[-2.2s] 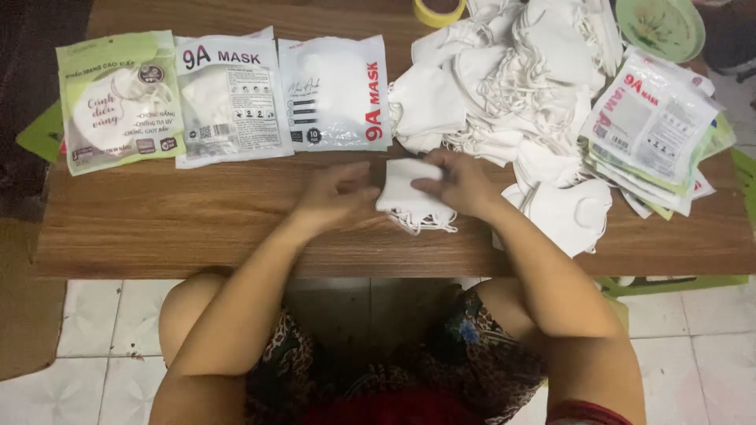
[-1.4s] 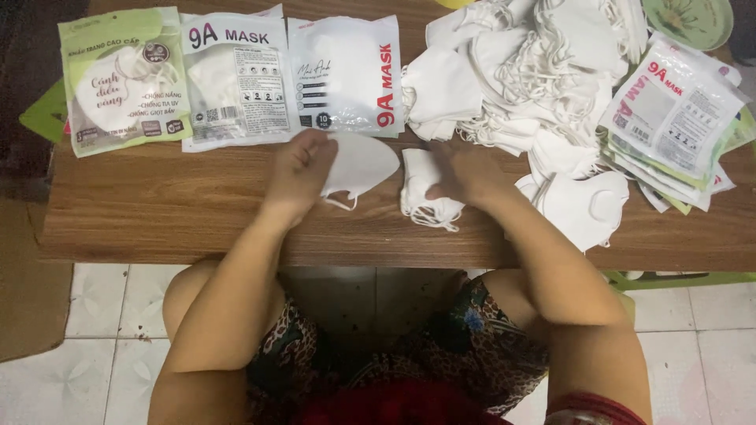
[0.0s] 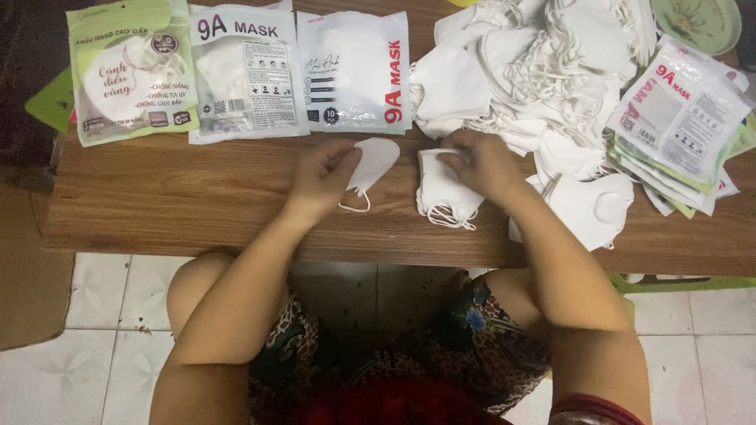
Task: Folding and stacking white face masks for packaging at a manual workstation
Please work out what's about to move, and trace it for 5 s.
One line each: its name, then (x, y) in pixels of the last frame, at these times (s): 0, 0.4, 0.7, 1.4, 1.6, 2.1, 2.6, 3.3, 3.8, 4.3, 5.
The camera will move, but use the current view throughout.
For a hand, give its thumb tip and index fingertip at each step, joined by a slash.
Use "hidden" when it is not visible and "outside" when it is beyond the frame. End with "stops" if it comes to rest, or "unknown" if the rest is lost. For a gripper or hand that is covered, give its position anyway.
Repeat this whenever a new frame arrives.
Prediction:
bundle of white face masks: (369, 165) (381, 189) (383, 194) (375, 167) (374, 173) (374, 176) (377, 186) (391, 205) (392, 203) (373, 182) (364, 170)
left hand: (356, 151)/(362, 149) (379, 170)/(385, 166) (384, 172)/(389, 169) (359, 157)/(365, 151) (353, 154)/(358, 148) (355, 156)/(359, 150) (374, 164)/(377, 160) (380, 172)/(384, 170) (382, 175)/(384, 168) (356, 155)/(358, 149) (345, 154)/(347, 147)
right hand: (445, 156)/(443, 146) (415, 177)/(416, 166) (408, 176)/(409, 168) (443, 159)/(442, 145) (444, 174)/(445, 148) (443, 170)/(442, 153) (411, 180)/(413, 173) (399, 186)/(399, 180) (397, 191)/(399, 183) (445, 171)/(444, 148) (440, 163)/(440, 153)

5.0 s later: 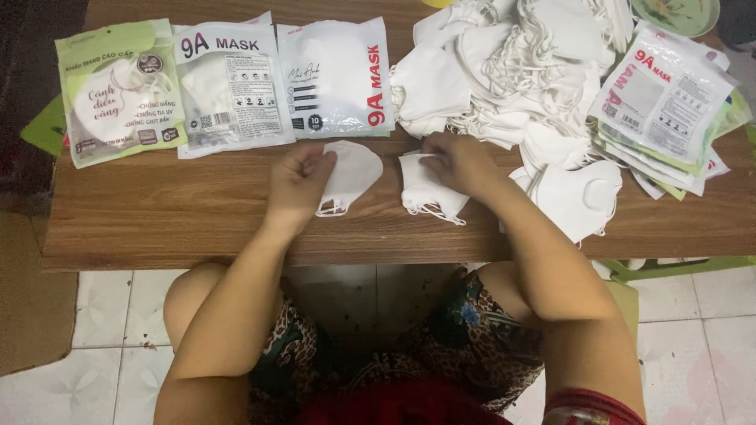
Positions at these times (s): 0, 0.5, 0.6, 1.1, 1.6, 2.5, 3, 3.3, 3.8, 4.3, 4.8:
bundle of white face masks: (350, 174) (373, 197) (375, 197) (382, 201) (354, 175) (357, 178) (375, 197) (379, 198) (358, 175) (357, 176) (352, 176)
left hand: (330, 159)/(332, 152) (363, 171)/(365, 166) (361, 172)/(365, 168) (372, 178)/(370, 168) (330, 154)/(330, 148) (342, 158)/(338, 153) (353, 169)/(357, 163) (357, 168)/(365, 164) (337, 160)/(338, 151) stops
right hand: (426, 162)/(425, 152) (392, 179)/(393, 170) (390, 179)/(392, 170) (382, 175)/(384, 170) (437, 166)/(436, 147) (423, 175)/(422, 167) (385, 181)/(389, 174) (385, 178)/(390, 174) (423, 160)/(426, 145) (429, 179)/(427, 155) (422, 174)/(416, 172)

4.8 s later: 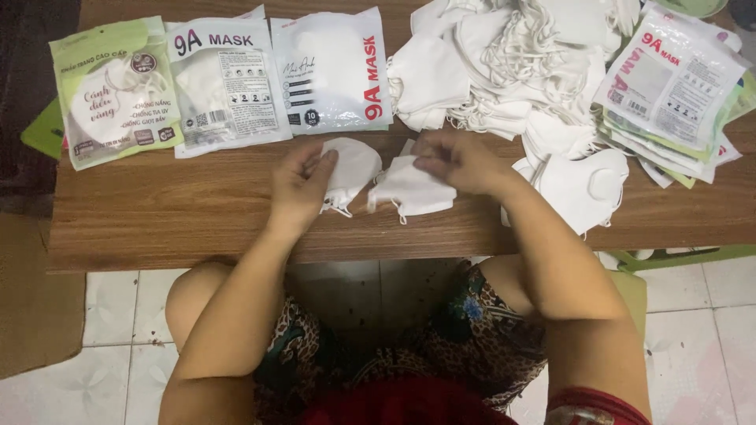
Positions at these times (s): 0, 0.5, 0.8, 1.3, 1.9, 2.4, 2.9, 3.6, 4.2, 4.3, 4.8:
bundle of white face masks: (348, 170) (373, 199) (382, 199) (350, 170) (339, 167) (370, 198) (377, 200) (343, 168) (336, 165) (336, 166) (345, 171)
small stack of white face masks: (430, 179) (430, 179) (430, 179) (430, 179) (411, 174) (382, 200) hidden hidden hidden hidden hidden
thick stack of white face masks: (428, 74) (428, 74) (428, 74) (428, 74) (428, 74) (428, 74) (428, 74) (428, 74) (430, 83) (430, 87) (460, 150)
left hand: (331, 151)/(332, 141) (359, 169)/(364, 162) (362, 172)/(369, 164) (323, 151)/(327, 137) (320, 149)/(320, 137) (355, 168)/(356, 158) (369, 177)/(365, 163) (321, 151)/(319, 138) (317, 149)/(316, 133) (320, 149)/(317, 134) (323, 149)/(322, 134)
right hand: (420, 166)/(413, 164) (386, 177)/(384, 174) (385, 176)/(385, 174) (425, 154)/(427, 141) (429, 159)/(423, 150) (378, 184)/(381, 178) (377, 184)/(381, 180) (448, 86)/(449, 105) (449, 83)/(455, 92) (457, 86)/(462, 96) (500, 144)/(520, 125)

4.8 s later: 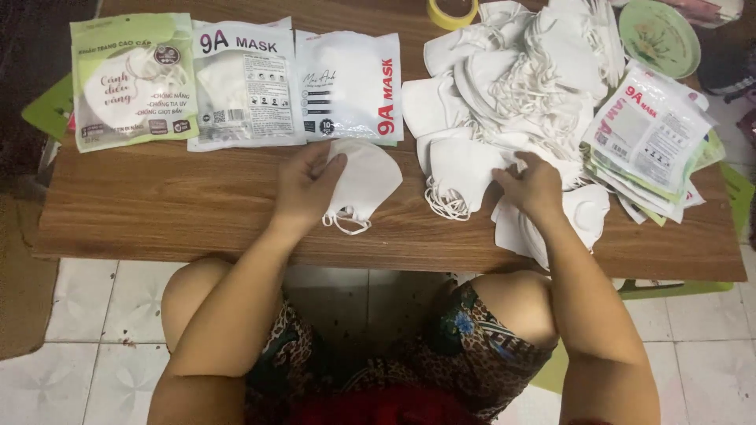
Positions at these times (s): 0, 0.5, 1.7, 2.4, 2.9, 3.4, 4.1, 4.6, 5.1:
bundle of white face masks: (361, 179) (364, 185) (379, 181) (388, 222) (384, 204) (380, 199) (371, 190) (370, 191) (387, 212)
left hand: (344, 157)/(344, 143) (345, 161)/(346, 151) (374, 204)/(375, 187) (382, 203)/(381, 198) (370, 181)/(369, 175) (367, 179)/(365, 171) (354, 170)/(355, 163) (367, 181)/(369, 171) (369, 176)/(382, 177)
right hand: (500, 170)/(518, 155) (452, 173)/(455, 144) (412, 165)/(385, 184) (407, 211)/(391, 206) (456, 170)/(455, 143) (463, 164)/(460, 147) (469, 153)/(465, 142) (408, 188)/(411, 176) (399, 184)/(402, 181)

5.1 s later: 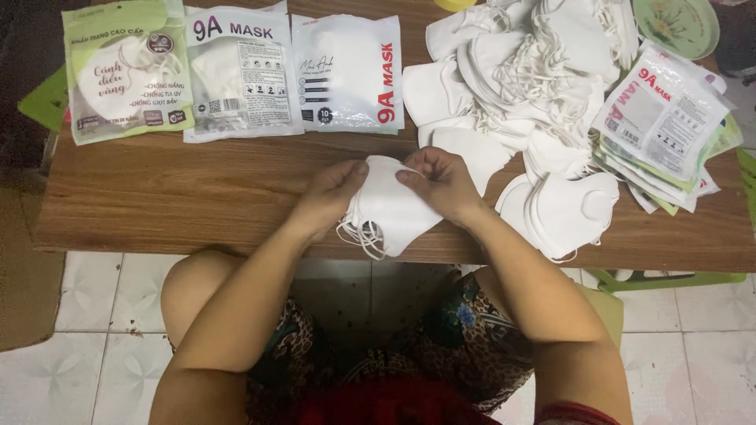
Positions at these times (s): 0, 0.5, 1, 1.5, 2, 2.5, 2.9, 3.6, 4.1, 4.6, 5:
bundle of white face masks: (387, 204) (370, 175) (373, 177) (371, 178) (368, 177) (369, 180) (390, 204) (369, 177) (372, 180) (366, 178) (389, 201)
left hand: (367, 167)/(381, 168) (349, 161)/(351, 147) (349, 156)/(351, 145) (349, 157)/(350, 148) (349, 157)/(350, 146) (366, 169)/(367, 156) (375, 172)/(381, 164) (348, 160)/(350, 148) (349, 158)/(352, 149) (350, 159)/(351, 148) (372, 171)/(372, 161)
right hand: (399, 175)/(403, 172) (448, 147)/(450, 134) (469, 157)/(470, 130) (471, 149)/(472, 140) (469, 140)/(468, 132) (406, 177)/(407, 168) (400, 174)/(402, 170) (448, 157)/(444, 143) (466, 159)/(469, 127) (471, 141)/(471, 133) (401, 179)/(402, 175)

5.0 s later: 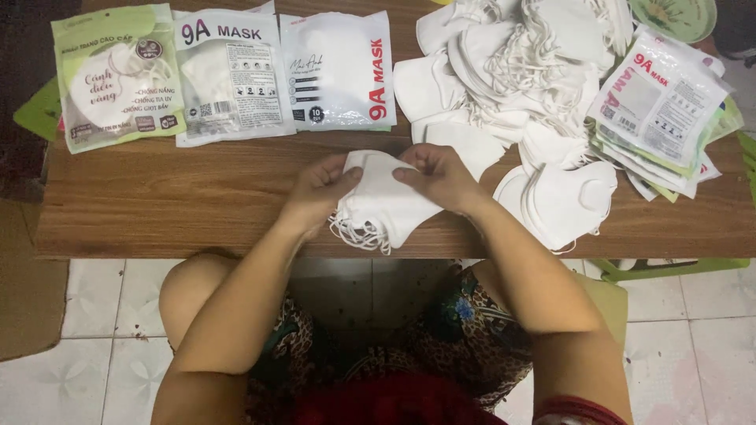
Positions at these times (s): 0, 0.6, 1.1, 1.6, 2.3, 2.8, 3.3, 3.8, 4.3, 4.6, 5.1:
bundle of white face masks: (383, 198) (378, 200) (368, 168) (369, 186) (373, 223) (380, 205) (388, 203) (399, 202) stops
left hand: (364, 169)/(365, 158) (363, 181)/(366, 161) (358, 150)/(331, 126) (352, 154)/(352, 154) (343, 173)/(359, 198) (350, 151)/(376, 161) (366, 140)/(390, 150) (374, 142)/(388, 148) (370, 146)/(385, 153) (374, 135)/(397, 149) (381, 137)/(407, 154)
right hand: (395, 176)/(395, 171) (383, 203)/(383, 183) (379, 176)/(380, 156) (378, 195)/(385, 177) (370, 240)/(374, 225) (373, 209)/(382, 197) (410, 187)/(405, 169) (422, 188)/(415, 174) (418, 196)/(412, 176) (419, 189)/(413, 161) (415, 185)/(407, 174)

